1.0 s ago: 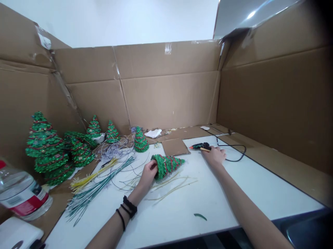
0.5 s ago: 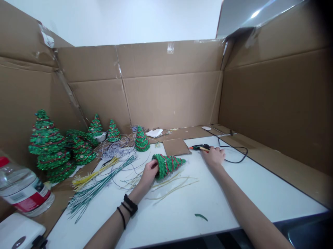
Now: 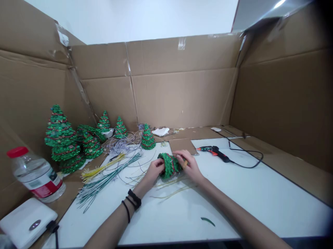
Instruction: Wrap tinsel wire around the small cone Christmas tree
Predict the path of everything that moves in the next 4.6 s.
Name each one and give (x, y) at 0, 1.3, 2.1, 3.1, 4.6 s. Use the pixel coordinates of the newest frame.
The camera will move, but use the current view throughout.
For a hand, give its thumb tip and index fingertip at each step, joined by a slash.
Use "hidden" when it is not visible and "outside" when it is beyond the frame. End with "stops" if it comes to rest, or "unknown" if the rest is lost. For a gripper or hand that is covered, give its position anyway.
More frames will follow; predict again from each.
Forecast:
wooden-handled craft tool: (185, 164) (183, 172) (186, 169) (202, 156) (188, 153)
right hand: (178, 156)/(173, 154) (175, 160)/(170, 158) (179, 157)/(174, 156) (190, 147)/(186, 158) (177, 154)/(177, 167)

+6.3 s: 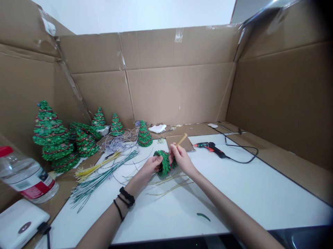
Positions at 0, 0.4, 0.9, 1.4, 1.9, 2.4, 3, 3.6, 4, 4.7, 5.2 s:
wooden-handled craft tool: (181, 141) (185, 146) (186, 146) (186, 149) (162, 180) (160, 198) (192, 160) (191, 153) (188, 152) stops
gold tinsel wire strand: (174, 187) (174, 187) (174, 187) (174, 187) (164, 190) (154, 194) (169, 163) (159, 186) (160, 189) (163, 191) (163, 194)
left hand: (165, 156)/(164, 164) (165, 156)/(164, 164) (164, 155)/(158, 165) (163, 154)/(162, 163) (157, 154)/(155, 154) (153, 155)/(159, 160) (163, 156)/(167, 160) (169, 162)/(165, 170) (169, 160)/(170, 168) stops
right hand: (171, 145)/(171, 153) (173, 148)/(172, 157) (174, 148)/(172, 156) (174, 150)/(171, 160) (163, 172)/(157, 173) (155, 190)/(155, 193) (175, 148)/(168, 151) (170, 153)/(168, 156) (170, 154)/(167, 159) (171, 153)/(167, 158) (169, 158)/(168, 160)

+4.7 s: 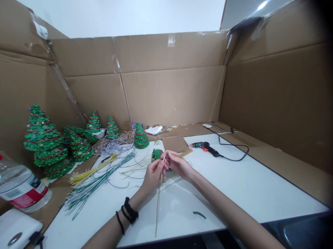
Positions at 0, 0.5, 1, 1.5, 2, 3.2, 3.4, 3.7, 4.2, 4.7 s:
wooden-handled craft tool: (184, 154) (184, 151) (182, 157) (200, 146) (205, 146) (206, 147) (207, 147) (207, 146) (201, 146) (169, 174)
gold tinsel wire strand: (159, 192) (159, 195) (160, 194) (170, 155) (170, 150) (170, 149) (170, 148) (171, 149) (170, 148) (160, 159)
left hand: (163, 161)/(165, 170) (164, 161)/(166, 171) (163, 160)/(163, 171) (165, 161)/(169, 167) (157, 157)/(161, 160) (153, 154)/(155, 158) (154, 155)/(156, 159) (155, 155)/(157, 160) (154, 155)/(155, 159) (160, 159)/(161, 162)
right hand: (167, 154)/(163, 159) (165, 159)/(164, 161) (164, 160)/(164, 159) (180, 141)/(181, 142) (185, 139)/(188, 138) (188, 139)/(187, 136) (189, 139)/(188, 133) (190, 139)/(188, 134) (189, 139)/(189, 131) (163, 159)/(162, 160)

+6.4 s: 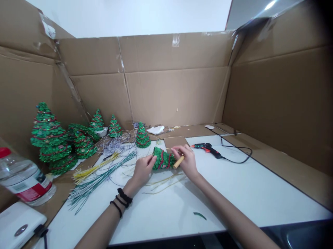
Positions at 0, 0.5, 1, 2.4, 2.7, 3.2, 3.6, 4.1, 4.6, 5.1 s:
small green cone Christmas tree with red trim: (164, 159) (160, 157) (157, 158) (158, 156) stops
wooden-handled craft tool: (179, 162) (181, 154) (172, 160) (168, 165) (167, 165) (173, 162) (174, 160) (176, 162) (173, 160) (171, 161)
gold tinsel wire strand: (164, 151) (161, 151) (157, 156) hidden hidden hidden hidden hidden hidden hidden
left hand: (155, 157)/(152, 166) (150, 152)/(147, 161) (149, 150)/(144, 160) unknown
right hand: (173, 149)/(171, 150) (174, 148)/(173, 150) (169, 156)/(169, 160) (171, 158)/(169, 159) (169, 158)/(168, 158) (173, 159)/(170, 156) (177, 159)/(173, 161) (179, 158)/(175, 161) (176, 157)/(173, 160) (176, 159)/(172, 160)

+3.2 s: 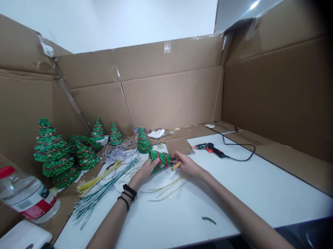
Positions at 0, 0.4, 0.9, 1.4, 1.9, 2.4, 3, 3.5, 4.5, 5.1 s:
small green cone Christmas tree with red trim: (162, 160) (162, 160) (163, 160) (162, 161) (161, 161) (161, 160) (161, 161) (166, 168) stops
black and orange hot glue gun: (210, 147) (210, 147) (210, 147) (210, 147) (210, 147) (210, 147) (210, 147) (210, 147) (202, 141) (182, 148)
wooden-handled craft tool: (176, 165) (177, 163) (180, 165) (176, 164) (174, 165) (173, 165) (173, 165) (207, 146) (202, 146) (192, 156)
left hand: (159, 158)/(161, 160) (158, 159)/(160, 162) (160, 159)/(162, 161) (163, 160)/(163, 163) (162, 161)/(160, 168) (163, 161)/(161, 169) (163, 159)/(163, 164) (157, 154)/(161, 156) (159, 165)/(161, 165) (162, 167)/(162, 163)
right hand: (176, 163)/(173, 160) (180, 162)/(176, 164) (182, 161)/(178, 164) (179, 160)/(176, 163) (179, 162)/(175, 164) (179, 163)/(174, 164) (172, 160)/(173, 164) (210, 148)/(214, 146) (204, 145)/(206, 140) (185, 151)/(185, 145)

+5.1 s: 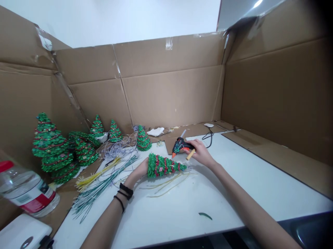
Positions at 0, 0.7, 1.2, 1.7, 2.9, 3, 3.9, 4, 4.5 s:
black and orange hot glue gun: (182, 146) (180, 147) (180, 147) (180, 146) (204, 137) (207, 142) (210, 147) stops
wooden-handled craft tool: (191, 154) (190, 156) (190, 156) (190, 155) (207, 141) (208, 144) (180, 156) (180, 157) (175, 160)
right hand: (184, 149)/(184, 143) (182, 153)/(182, 146) (182, 152)/(182, 146) (182, 151)/(183, 146) (204, 142)/(208, 139) (207, 145)/(212, 145) (173, 157)/(169, 154) (172, 160)/(168, 157) (172, 163)/(168, 159)

